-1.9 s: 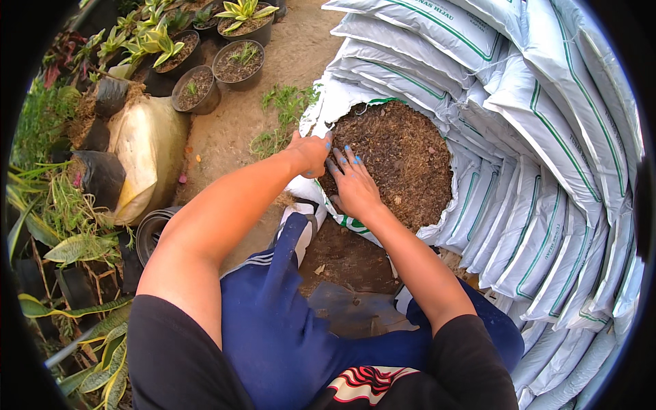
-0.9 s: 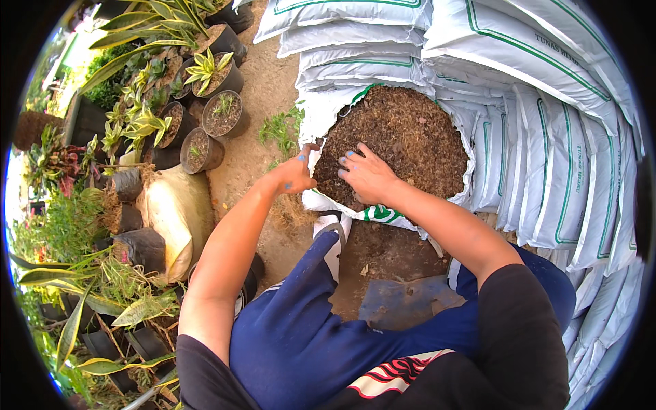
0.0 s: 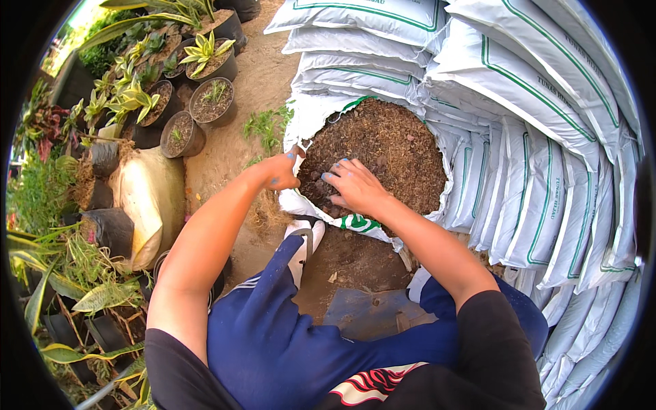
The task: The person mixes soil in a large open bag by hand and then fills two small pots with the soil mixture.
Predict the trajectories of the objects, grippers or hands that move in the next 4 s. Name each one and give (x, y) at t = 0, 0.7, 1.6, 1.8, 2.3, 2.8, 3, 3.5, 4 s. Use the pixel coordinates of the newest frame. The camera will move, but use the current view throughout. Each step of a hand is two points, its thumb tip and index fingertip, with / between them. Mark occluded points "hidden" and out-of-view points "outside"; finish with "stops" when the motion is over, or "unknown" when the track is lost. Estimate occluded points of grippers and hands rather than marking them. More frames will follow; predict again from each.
left hand: (294, 181)/(300, 154) (374, 160)/(371, 154) (344, 173)/(336, 151) (338, 176)/(322, 148) (339, 146)/(317, 135) (384, 111)/(358, 100) (387, 118)/(370, 102) (364, 193)/(383, 140) (343, 161)/(380, 130)
right hand: (335, 197)/(329, 179) (388, 163)/(392, 152) (416, 173)/(433, 177) (399, 177)/(433, 183) (406, 174)/(426, 163) (393, 125)/(411, 115) (384, 137)/(397, 120) (378, 205)/(386, 157) (406, 173)/(388, 146)

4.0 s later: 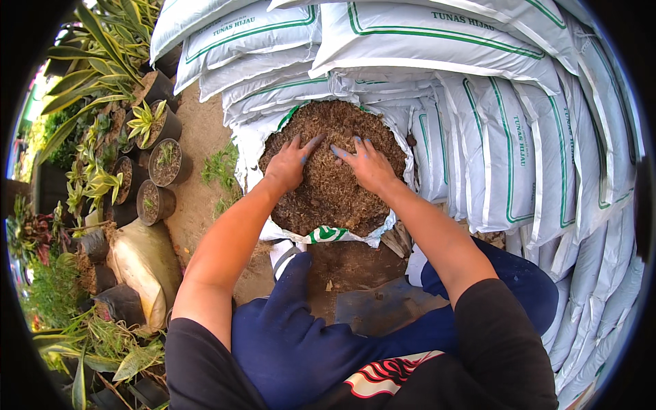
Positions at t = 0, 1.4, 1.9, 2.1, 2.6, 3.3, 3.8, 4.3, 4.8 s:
left hand: (297, 176)/(320, 134) (319, 138)/(291, 126) (315, 140)/(314, 138) (316, 144)/(317, 138) (320, 149)/(293, 133) (333, 153)/(303, 130) (332, 167)/(311, 129) (330, 167)/(308, 134) (331, 168)/(303, 135)
right hand: (363, 164)/(334, 145) (369, 160)/(382, 142) (346, 160)/(348, 136) (374, 156)/(373, 146) (371, 168)/(401, 168) (367, 154)/(386, 144) (343, 159)/(346, 137) (382, 160)/(403, 158) (374, 143)/(384, 145)

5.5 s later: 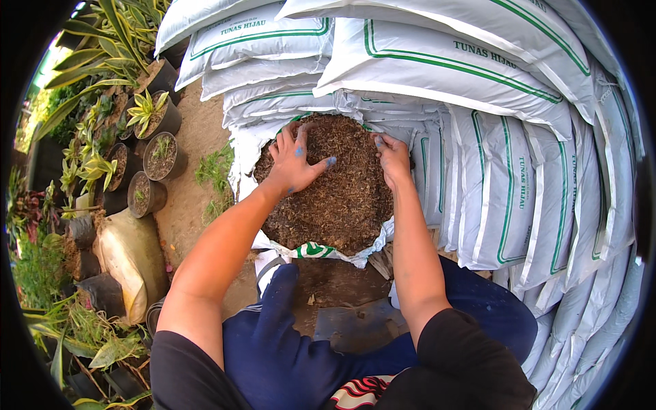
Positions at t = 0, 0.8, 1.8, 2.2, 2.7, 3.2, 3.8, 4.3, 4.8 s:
left hand: (332, 164)/(311, 127) (360, 168)/(366, 156) (320, 159)/(318, 142) (326, 186)/(295, 146) (318, 192)/(297, 151) (309, 185)/(298, 153) (296, 164)/(292, 163) (243, 214)/(253, 191) (169, 307)/(166, 289)
right hand: (376, 138)/(373, 139) (370, 162)/(364, 164) (342, 173)/(340, 161) (363, 176)/(393, 167) (359, 175)/(381, 163) (323, 182)/(334, 153) (367, 170)/(358, 156) (322, 154)/(323, 136) (292, 169)/(285, 144)

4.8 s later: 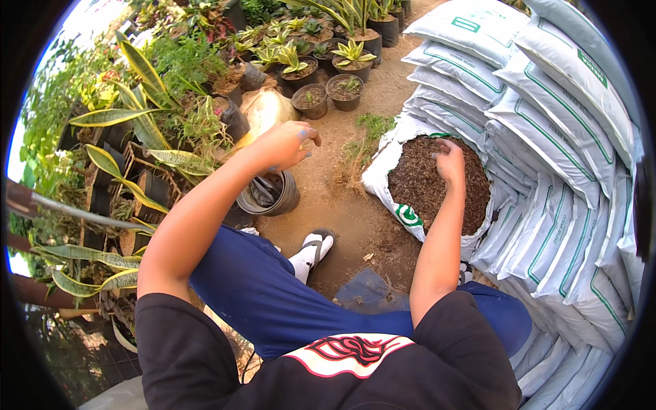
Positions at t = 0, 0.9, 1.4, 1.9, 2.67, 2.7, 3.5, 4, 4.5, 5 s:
small dark plastic pot: (264, 192) (264, 192) (264, 192) (264, 192) (250, 187) (249, 187) (260, 151) (302, 196) (310, 198) (305, 202)
crumpled black plastic bag: (263, 191) (275, 188) (271, 187) (255, 160) (218, 186) (219, 189) (257, 222) stops
left hand: (303, 155)/(313, 144) (259, 209)/(271, 197) (254, 204)/(258, 198) (242, 169)/(242, 166) (210, 189)/(204, 187) (211, 189)/(204, 189) (263, 186)/(262, 171) (244, 174)/(246, 169) (246, 177)/(244, 172) (240, 165)/(239, 161)
right hand: (433, 153)/(437, 138) (289, 195)/(292, 186) (289, 196)/(288, 184) (283, 203)/(286, 203) (270, 206)/(272, 204) (270, 205)/(270, 201) (310, 135)/(309, 131) (324, 219)/(321, 210) (329, 225)/(328, 222) (309, 209)/(317, 205)

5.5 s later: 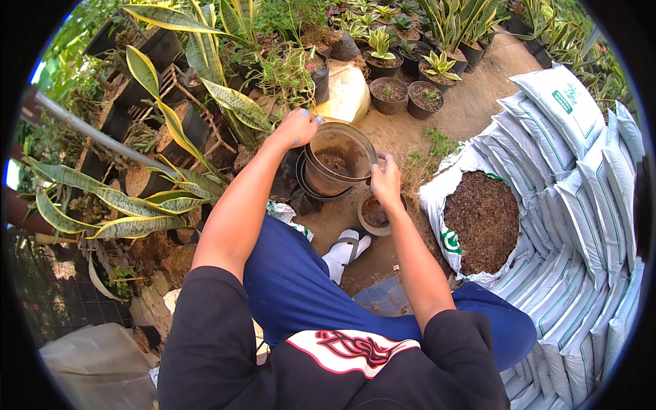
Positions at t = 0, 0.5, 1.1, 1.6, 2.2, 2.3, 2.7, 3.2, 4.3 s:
small dark plastic pot: (377, 213) (377, 213) (377, 213) (377, 213) (377, 213) (377, 213) (377, 213) (377, 213) (392, 209)
larger dusty plastic pot: (338, 158) (346, 160) (351, 170) (348, 146) (382, 132) (380, 130) (375, 134) (386, 137) (416, 243)
larger dusty plastic pot: hidden hidden hidden (322, 177) (327, 172) (324, 171) (327, 172) (331, 165) (331, 165)
left hand: (315, 124)/(313, 121) (324, 133)/(330, 127) (319, 155)/(339, 143) (296, 160)/(321, 139) (316, 145)/(322, 136) (312, 144)/(317, 138) (310, 149)/(305, 143) (341, 136)/(344, 131) (364, 199)/(373, 198)
right hand: (373, 165)/(378, 156) (382, 157)/(391, 149) (333, 197)/(341, 199) (351, 159)/(360, 169) (372, 162)/(374, 157) (372, 165)/(371, 156) (373, 176)/(360, 160) (389, 175)/(378, 163) (421, 276)/(424, 277)

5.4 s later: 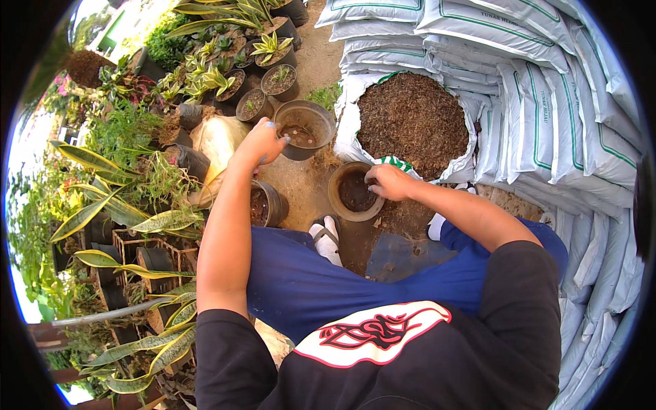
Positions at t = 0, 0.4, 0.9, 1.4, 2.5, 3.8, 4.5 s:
small dark plastic pot: (302, 129) (355, 118) (440, 76) (453, 97) (459, 128) (449, 108) (402, 138)
larger dusty plastic pot: (356, 191) (372, 191) stops
left hand: (284, 142)/(272, 134) (342, 135)/(333, 121) (400, 81)/(403, 74) (413, 103)/(423, 94) (415, 128)/(389, 109) (361, 121)/(362, 104) (339, 181)/(342, 169)
right hand: (372, 188)/(367, 180) (393, 109)/(387, 110) (476, 76)/(476, 73) (477, 111)/(478, 97) (453, 126)/(481, 117) (453, 107)/(469, 108) (418, 136)/(426, 118)

